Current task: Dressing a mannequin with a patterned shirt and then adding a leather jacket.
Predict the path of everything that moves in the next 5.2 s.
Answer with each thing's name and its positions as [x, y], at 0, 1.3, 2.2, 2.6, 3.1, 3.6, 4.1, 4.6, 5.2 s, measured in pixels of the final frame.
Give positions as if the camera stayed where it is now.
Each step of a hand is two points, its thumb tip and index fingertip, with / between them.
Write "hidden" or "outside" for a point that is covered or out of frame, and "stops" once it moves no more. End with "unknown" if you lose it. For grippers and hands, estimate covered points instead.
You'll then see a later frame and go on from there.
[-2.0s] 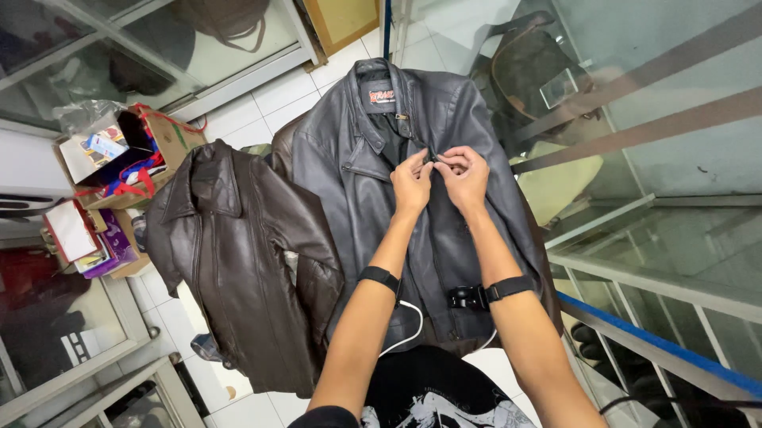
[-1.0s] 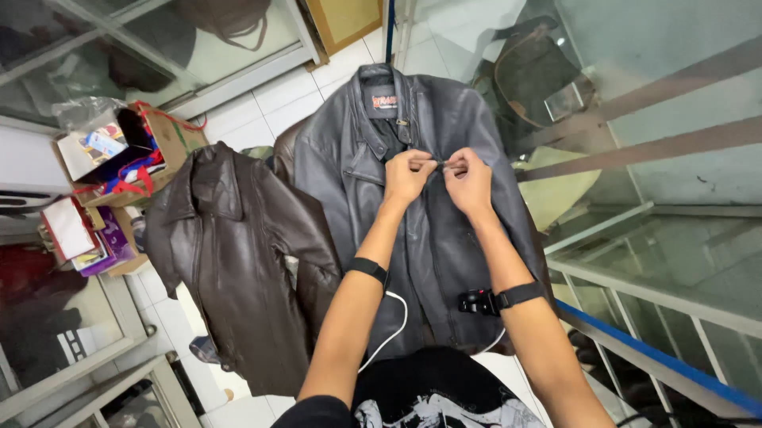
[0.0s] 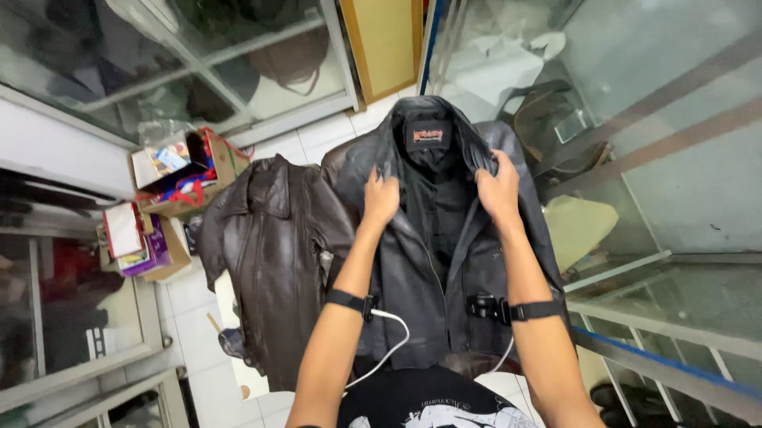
dark grey leather jacket: [438, 232] outside outside outside outside outside outside outside outside
left hand: [392, 177]/[378, 162] outside unknown
right hand: [482, 171]/[492, 151] outside unknown

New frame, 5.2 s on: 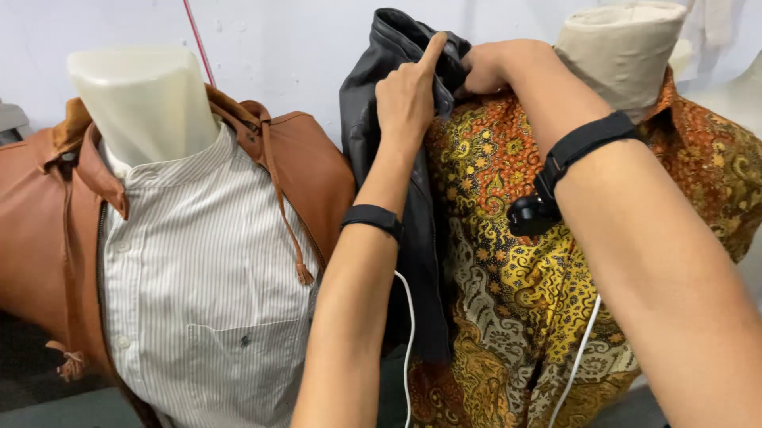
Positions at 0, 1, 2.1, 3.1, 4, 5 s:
dark grey leather jacket: [405, 190] [423, 181] [436, 164] [411, 169] [429, 195] [442, 202]
mannequin in orange batik shirt: [560, 238] [567, 233] [579, 241] stops
left hand: [418, 78]/[445, 25] [434, 45]/[443, 34] outside [462, 93]/[488, 62] [526, 90]/[507, 74] [550, 123]/[491, 84]
right hand: [461, 98]/[469, 81] outside [510, 50]/[498, 28] [605, 2]/[606, 18] [640, 58]/[639, 33] [661, 54]/[655, 40]

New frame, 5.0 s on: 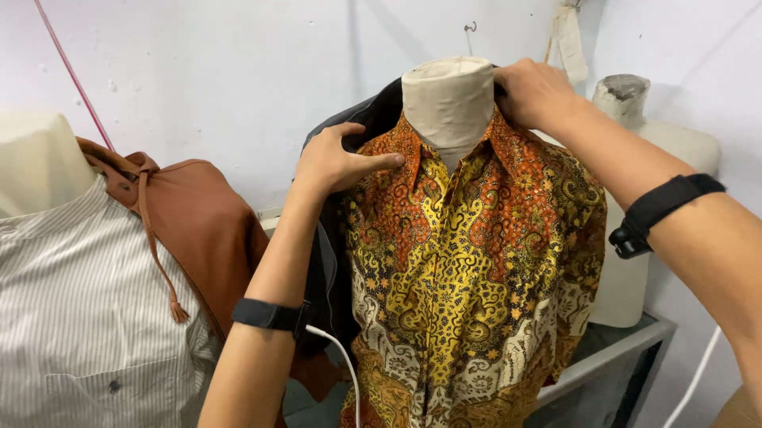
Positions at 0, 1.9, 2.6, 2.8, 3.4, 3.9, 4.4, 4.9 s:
dark grey leather jacket: [330, 244] [349, 227] [346, 228] [351, 231] [345, 234] [345, 232] [374, 215] [360, 221]
mannequin in orange batik shirt: [458, 267] [497, 280] [506, 269] [506, 271] [505, 268] [533, 270] [551, 269] [542, 282]
left hand: [399, 165]/[357, 132] [590, 215]/[556, 126] [613, 214]/[532, 129] [637, 216]/[551, 142] [611, 208]/[577, 98] [640, 229]/[598, 101] [640, 235]/[594, 154] [647, 240]/[601, 164]
right hand: [497, 98]/[492, 87] [526, 108]/[550, 71] [611, 111]/[592, 108] [606, 114]/[585, 117] [567, 147]/[568, 116] [579, 138]/[585, 124] [634, 148]/[642, 122] [678, 152]/[671, 122]

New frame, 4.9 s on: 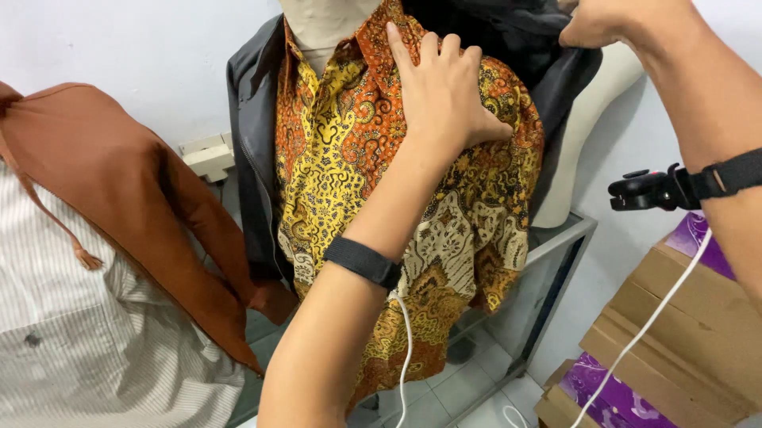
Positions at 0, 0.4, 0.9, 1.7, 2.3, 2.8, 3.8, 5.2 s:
dark grey leather jacket: [256, 143] [254, 156] [510, 239] [421, 209] [327, 188] [341, 188] [360, 198] [317, 193]
mannequin in orange batik shirt: [387, 178] [385, 191] [364, 205] [342, 201] stops
left hand: [507, 133]/[468, 56] [508, 133]/[477, 54] [457, 169]/[437, 75] [236, 182]/[174, 165] [274, 178]/[263, 170] [310, 218]/[285, 185] [324, 329]/[312, 330] [265, 122]/[248, 128]
right hand: [559, 44]/[555, 9] [563, 103]/[559, 44] [505, 159]/[518, 129] [319, 232]/[365, 145] [386, 172]/[447, 98] [379, 228]/[432, 175] [386, 316]/[401, 318] [355, 133]/[380, 147]

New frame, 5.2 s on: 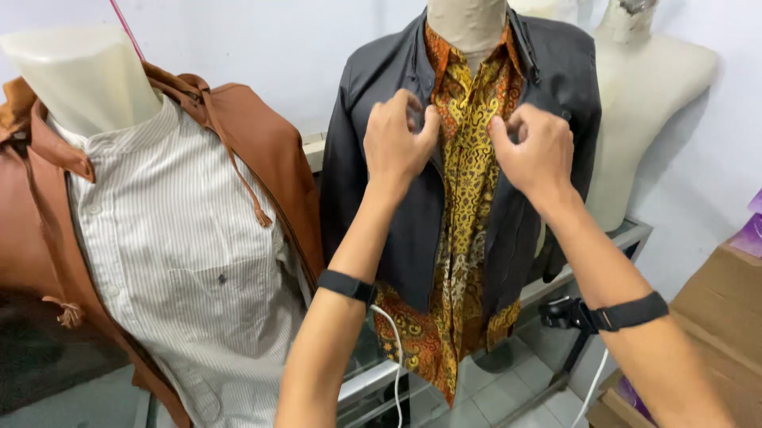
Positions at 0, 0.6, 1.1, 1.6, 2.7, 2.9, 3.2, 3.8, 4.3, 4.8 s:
dark grey leather jacket: [458, 166] [462, 169] [456, 162] [451, 170] [430, 161] [421, 161] [414, 162] [419, 170] [426, 175] [427, 178]
left hand: [432, 108]/[414, 113] [413, 47]/[410, 31] [395, 17]/outside [411, 11]/[406, 10] [333, 81]/[322, 80] [327, 94]/[313, 92] [323, 108]/[316, 128] [357, 140]/[351, 149] [364, 164]/[363, 168] [446, 233]/[403, 212]
right hand: [495, 119]/[512, 132] [508, 34]/outside outside outside [395, 125]/[397, 53] [399, 138]/[393, 67] [413, 146]/[369, 105] [418, 146]/[393, 143] [409, 160]/[381, 143] [443, 153]/[450, 142]

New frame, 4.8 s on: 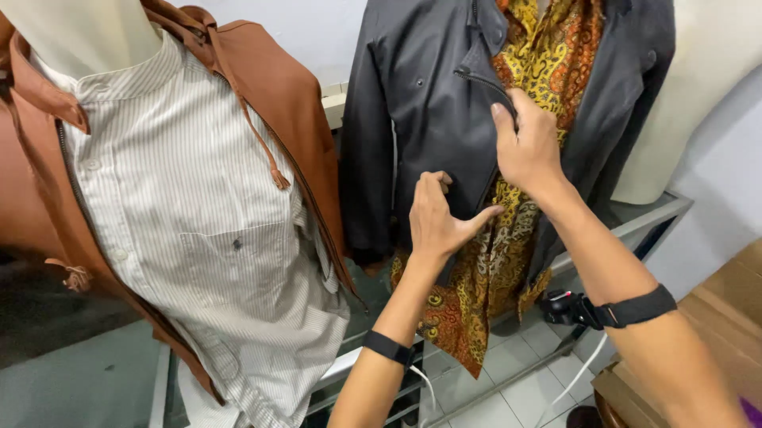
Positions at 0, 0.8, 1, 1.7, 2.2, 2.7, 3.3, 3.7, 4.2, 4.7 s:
dark grey leather jacket: [476, 137] [481, 135] [476, 134] [449, 130] [441, 136] [445, 142] [448, 138] [445, 134] [460, 132] [522, 121]
left hand: [494, 202]/[446, 176] [415, 93]/[401, 73] [418, 83]/[412, 68] [412, 77]/[397, 62] [401, 77]/[391, 66] [411, 87]/[398, 59] [394, 75]/[405, 60] [396, 64]/[402, 61] [443, 117]/[426, 107] [483, 158]/[468, 129]
right hand: [498, 108]/[507, 95] [482, 112]/[491, 90] [438, 96]/[442, 69] [436, 68]/[422, 48] [419, 84]/[403, 65] [417, 95]/[394, 73] [422, 103]/[400, 78] [421, 117]/[399, 79] [508, 152]/[520, 119] [564, 173]/[597, 125]

